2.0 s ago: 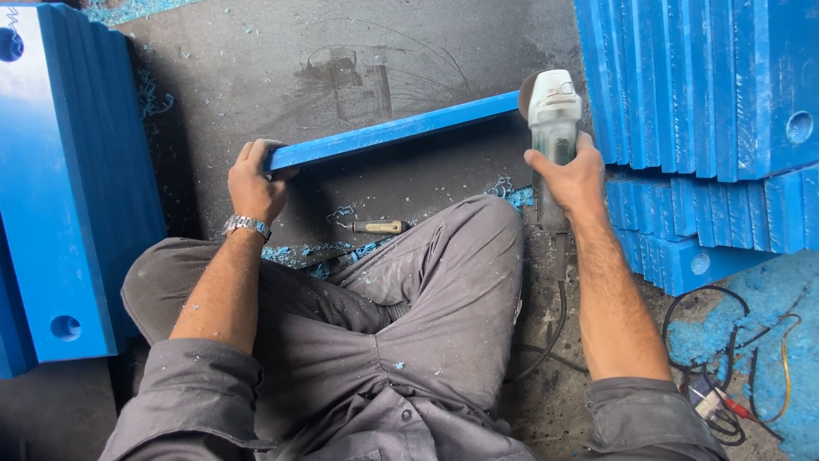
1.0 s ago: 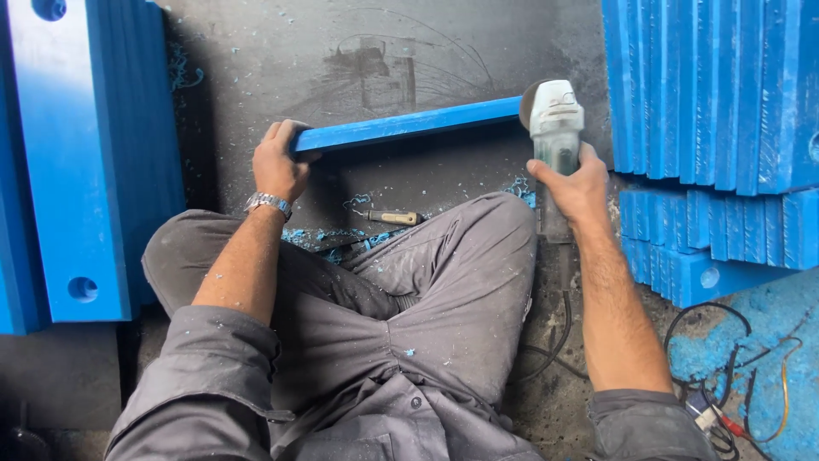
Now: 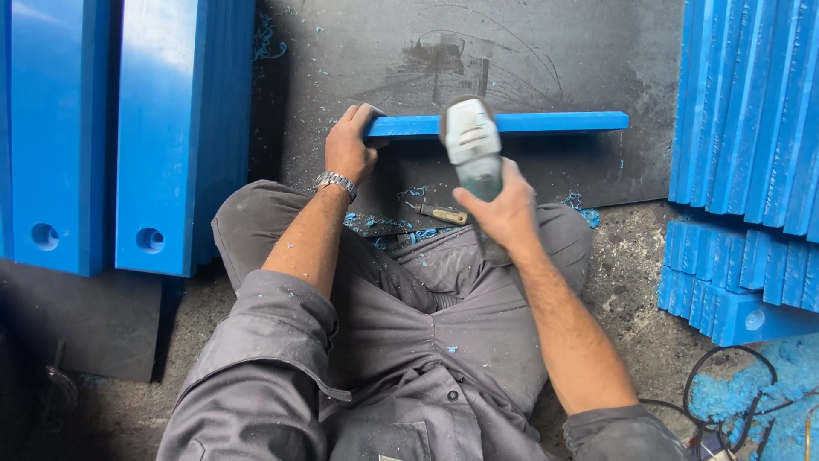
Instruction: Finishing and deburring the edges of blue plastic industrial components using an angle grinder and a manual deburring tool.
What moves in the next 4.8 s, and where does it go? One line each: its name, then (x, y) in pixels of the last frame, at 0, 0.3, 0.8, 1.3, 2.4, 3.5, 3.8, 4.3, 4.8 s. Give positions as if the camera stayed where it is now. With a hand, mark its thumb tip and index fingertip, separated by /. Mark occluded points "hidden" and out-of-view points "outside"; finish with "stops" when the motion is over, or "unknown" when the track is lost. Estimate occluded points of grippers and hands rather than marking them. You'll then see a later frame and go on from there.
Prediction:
blue plastic plate with two holes: (498, 124) (492, 124) (496, 123) (504, 127) (538, 120) (550, 115) (541, 116) (544, 123) (542, 129)
white and green angle grinder: (479, 172) (533, 176) (460, 170) (678, 195) (507, 181) (450, 186) (533, 183) (464, 206) (580, 194)
left hand: (375, 143)/(377, 118) (372, 143)/(377, 117) (376, 141)/(378, 117) (384, 142)/(385, 120) (415, 152)/(419, 127) (415, 149)/(419, 123) (415, 150)/(420, 123) (413, 156)/(423, 128) (413, 161)/(426, 130)
right hand: (460, 189)/(493, 161) (506, 186)/(537, 173) (441, 190)/(472, 162) (652, 190)/(673, 187) (481, 199)/(519, 176) (433, 211)/(468, 169) (500, 195)/(535, 177) (444, 228)/(469, 194) (558, 201)/(578, 186)

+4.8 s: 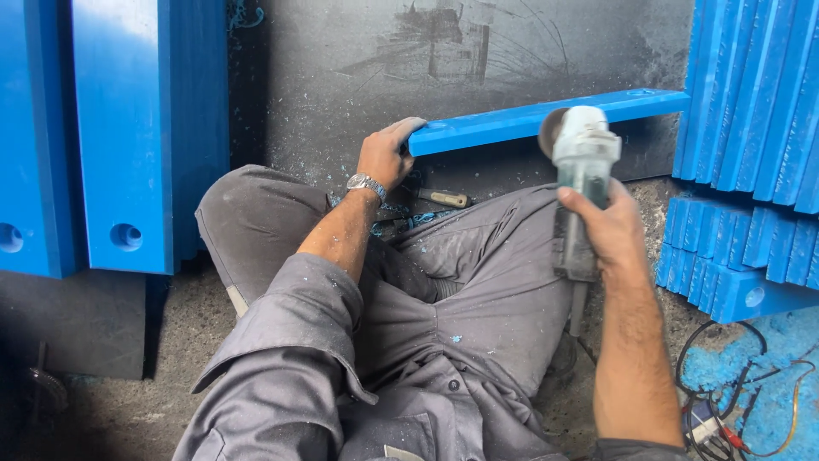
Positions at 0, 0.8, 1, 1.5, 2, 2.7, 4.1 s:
blue plastic plate with two holes: (543, 119) (488, 134) (494, 130) (491, 135) (497, 135) (502, 133) (481, 106)
white and green angle grinder: (582, 186) (529, 216) (519, 218) (457, 216) (562, 207) (568, 212) (632, 314)
left hand: (410, 153)/(423, 120) (365, 153)/(375, 124) (375, 164)/(381, 124) (376, 168)/(383, 120) (384, 174)/(389, 120) (392, 144)/(405, 127) (483, 121)/(491, 98)
right hand: (561, 194)/(579, 178) (514, 230)/(528, 202) (501, 232)/(515, 208) (440, 235)/(461, 202) (544, 214)/(559, 200) (549, 226)/(565, 202) (625, 330)/(621, 305)

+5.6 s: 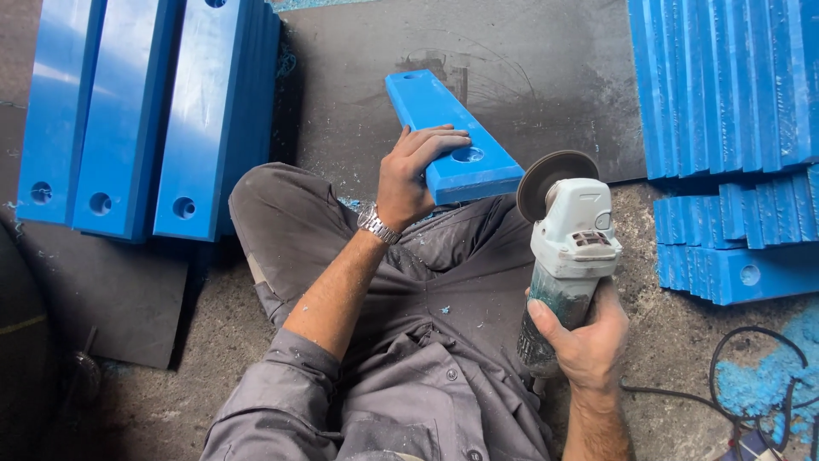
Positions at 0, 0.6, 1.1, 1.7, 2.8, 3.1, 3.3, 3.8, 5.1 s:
white and green angle grinder: (566, 262) (519, 263) (531, 259) (589, 268) (493, 268) (572, 278) (563, 306) (488, 316) (524, 321)
left hand: (473, 180)/(466, 141) (475, 179)/(468, 142) (475, 181)/(466, 136) (471, 178)/(464, 134) (476, 176)/(468, 139) (474, 186)/(466, 147) (472, 201)/(468, 162) (473, 212)/(465, 163) (468, 223)/(467, 178)
right hand: (534, 304)/(567, 265) (488, 306)/(525, 260) (503, 300)/(545, 257) (551, 301)/(587, 265) (474, 310)/(513, 262) (532, 316)/(569, 277) (543, 343)/(572, 299) (474, 359)/(494, 308) (507, 356)/(533, 303)

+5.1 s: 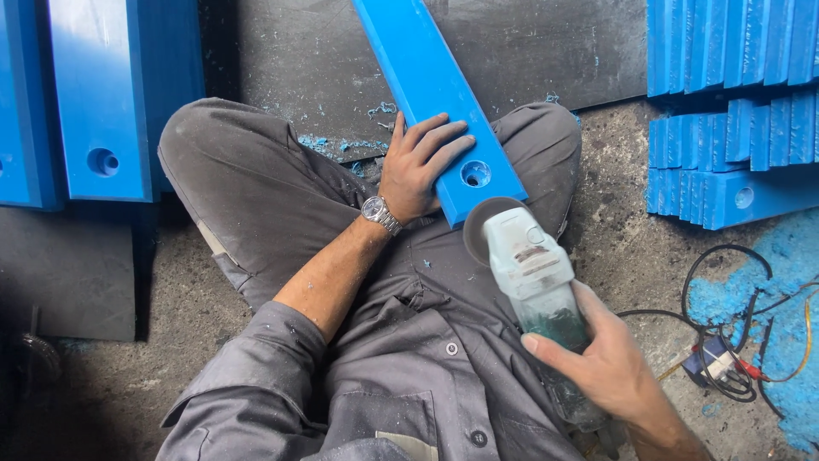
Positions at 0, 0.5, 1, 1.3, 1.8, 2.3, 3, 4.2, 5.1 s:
blue plastic plate with two holes: (429, 87) (443, 66) (470, 43) (459, 71) (429, 61) (457, 41) (450, 53) (454, 55) (458, 43)
white and green angle grinder: (540, 302) (663, 276) (655, 256) (629, 236) (577, 151) (623, 109) (629, 76) (550, 85) (416, 88)
left hand: (470, 187)/(471, 137) (478, 161)/(483, 114) (379, 75)/(347, 40) (352, 103)/(333, 70) (325, 92)/(303, 63) (351, 71)/(335, 43) (344, 79)/(334, 54) (345, 79)/(334, 55) (327, 80)/(333, 49)
right hand: (526, 344)/(547, 279) (642, 304)/(651, 270) (638, 288)/(644, 252) (612, 263)/(612, 234) (558, 167)/(565, 150) (601, 118)/(620, 105) (604, 86)/(632, 69) (530, 110)/(560, 73) (403, 116)/(431, 69)

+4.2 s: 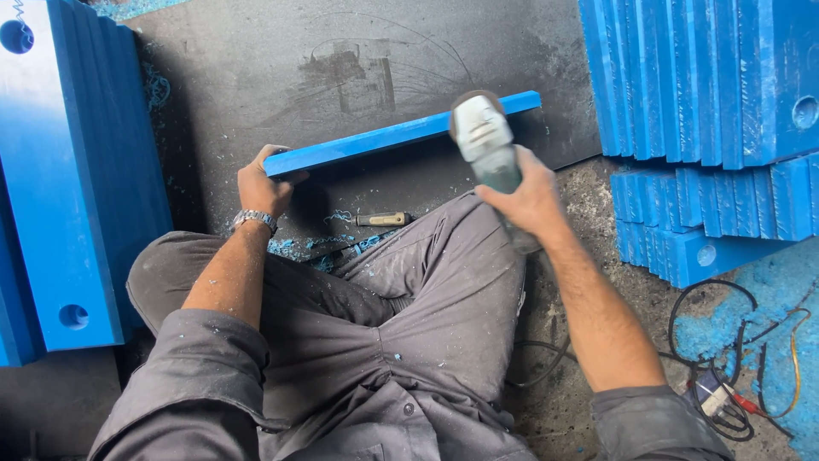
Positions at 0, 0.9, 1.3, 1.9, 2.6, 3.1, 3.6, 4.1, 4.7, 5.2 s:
blue plastic plate with two holes: (403, 134) (412, 127) (426, 115) (435, 111) (442, 114) (439, 119) (433, 134) (426, 139) (432, 143) (438, 143)
white and green angle grinder: (494, 164) (365, 192) (457, 165) (387, 181) (389, 202) (345, 233) (467, 197) (579, 174) (406, 271) (385, 268)
left hand: (303, 174)/(289, 155) (285, 181)/(286, 153) (299, 175)/(294, 153) (302, 176)/(299, 148) (303, 179)/(302, 151) (310, 172)/(304, 142) (307, 181)/(313, 147) (306, 181)/(316, 147) (326, 179)/(345, 153) (332, 185)/(344, 151)
right hand: (478, 191)/(502, 150) (356, 220)/(376, 170) (432, 183)/(459, 155) (365, 204)/(395, 164) (367, 227)/(394, 190) (330, 264)/(350, 219) (451, 211)/(469, 191) (566, 176)/(575, 165) (392, 304)/(406, 263) (372, 302)/(388, 256)

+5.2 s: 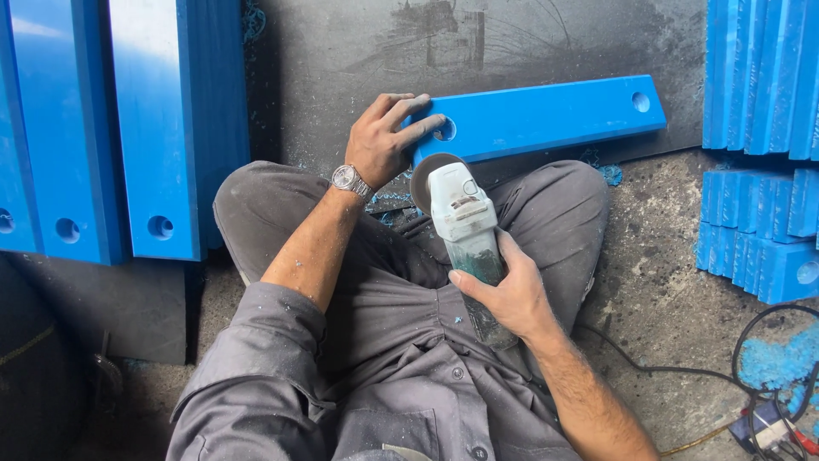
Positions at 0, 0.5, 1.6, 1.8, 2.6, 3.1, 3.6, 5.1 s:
blue plastic plate with two holes: (532, 120) (534, 120) (522, 118) (524, 118) (513, 116) (517, 112) (505, 113) (446, 60)
white and green angle grinder: (470, 245) (557, 217) (665, 183) (705, 188) (683, 177) (714, 240) (681, 298) (656, 267)
left hand: (421, 152)/(443, 117) (419, 150)/(438, 114) (414, 138)/(428, 109) (414, 137)/(428, 108) (414, 135)/(427, 104) (397, 140)/(422, 114) (332, 116)/(339, 101) (521, 142)/(542, 108)
right hand: (454, 277)/(472, 233) (539, 233)/(557, 208) (645, 192)/(656, 178) (685, 194)/(700, 180) (664, 185)/(670, 168) (718, 260)/(707, 232) (677, 318)/(661, 293) (646, 298)/(644, 268)

